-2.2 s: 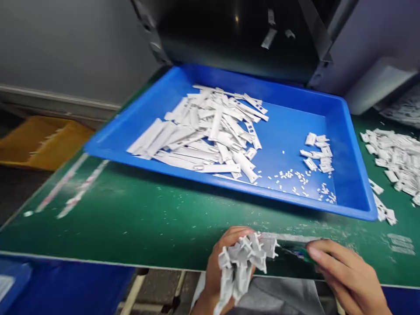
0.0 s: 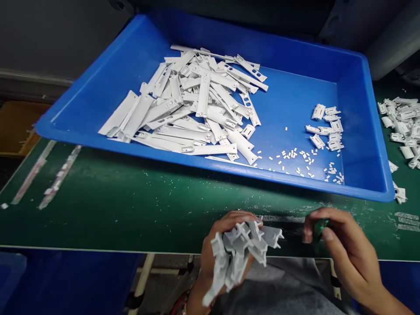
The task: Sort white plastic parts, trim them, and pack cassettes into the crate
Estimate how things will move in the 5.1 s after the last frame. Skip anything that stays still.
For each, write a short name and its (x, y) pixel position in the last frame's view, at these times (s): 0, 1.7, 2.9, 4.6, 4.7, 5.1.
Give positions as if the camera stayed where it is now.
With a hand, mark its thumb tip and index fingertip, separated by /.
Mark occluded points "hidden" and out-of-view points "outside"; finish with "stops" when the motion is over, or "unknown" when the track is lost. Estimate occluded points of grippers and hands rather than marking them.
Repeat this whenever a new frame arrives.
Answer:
bunch of white plastic parts: (238, 254) (253, 268) (255, 269) (254, 246) stops
green-handled trimming knife: (318, 230) (310, 250) (296, 249) (298, 243) (298, 241) (303, 243)
white plastic strip: hidden (277, 241) (280, 239) (274, 206) stops
left hand: (257, 241)/(252, 226) (265, 258)/(259, 236) (263, 255)/(261, 234) (268, 232)/(260, 217) unknown
right hand: (324, 230)/(310, 219) (312, 253)/(301, 260) (291, 248)/(299, 264) (305, 248)/(282, 232) (304, 247)/(284, 230) (303, 248)/(293, 245)

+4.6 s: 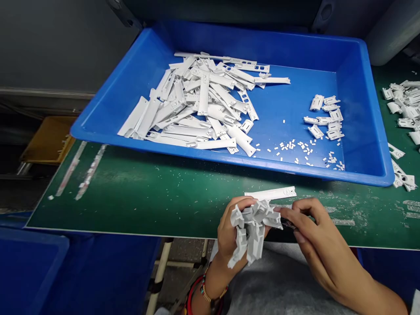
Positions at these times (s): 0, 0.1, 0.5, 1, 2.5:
bunch of white plastic parts: (252, 229) (252, 229) (250, 228) (242, 231) (246, 231)
right hand: (299, 230)/(276, 215) (298, 229)/(277, 213) (297, 230)/(286, 226) (291, 233)/(281, 230) (280, 225)/(286, 237)

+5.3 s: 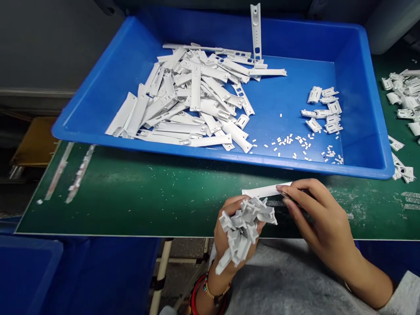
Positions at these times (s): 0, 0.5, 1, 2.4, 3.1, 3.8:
bunch of white plastic parts: (241, 229) (233, 231) (218, 223) (241, 237) (241, 238) (244, 236)
green-handled trimming knife: (287, 198) (317, 231) (299, 201) (292, 221) (300, 215) (281, 225)
white plastic strip: (265, 213) (273, 208) (265, 192) stops
left hand: (258, 215)/(254, 205) (252, 211)/(249, 202) (242, 207)/(239, 198) (257, 219)/(260, 212) (259, 220)/(259, 211) (262, 222)/(262, 213)
right hand: (289, 201)/(276, 190) (288, 223)/(282, 215) (291, 196)/(285, 186) (289, 223)/(287, 222) (304, 218)/(289, 218) (276, 229)/(286, 240)

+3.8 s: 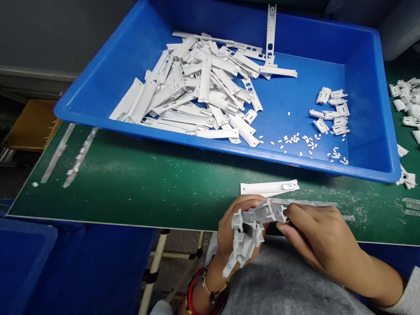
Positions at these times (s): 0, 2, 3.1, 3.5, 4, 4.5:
bunch of white plastic parts: (249, 231) (186, 224) (260, 245) (263, 243) (259, 245) (254, 242)
green-handled trimming knife: (287, 222) (303, 208) (318, 224) (318, 226) (323, 204) (299, 224)
white plastic strip: (276, 212) (267, 192) (261, 182) stops
white plastic strip: hidden hidden (285, 221) (285, 221) (279, 221) (275, 215)
left hand: (268, 218)/(268, 209) (207, 210)/(215, 201) (272, 226)/(273, 218) (265, 226)/(268, 216) (260, 223)/(264, 216) (258, 220)/(263, 216)
right hand: (283, 225)/(291, 237) (294, 203)/(288, 198) (313, 232)/(309, 230) (313, 232)/(311, 231) (317, 210)/(318, 201) (296, 226)/(300, 236)

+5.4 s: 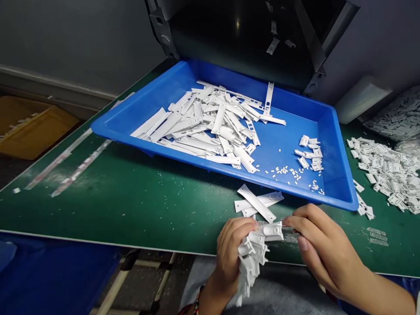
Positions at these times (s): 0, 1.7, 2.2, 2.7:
bunch of white plastic parts: (253, 255) (251, 258) (203, 236) (242, 266)
green-handled trimming knife: (291, 230) hidden (313, 241) (338, 246)
white plastic strip: (270, 232) (267, 237) (274, 219) (298, 220)
left hand: (256, 240)/(257, 229) (252, 242)/(257, 235) (224, 223)/(229, 219) (246, 243)/(248, 242)
right hand: (297, 238)/(281, 231) (288, 224)/(276, 212) (299, 231)/(294, 233) (320, 236)/(318, 231)

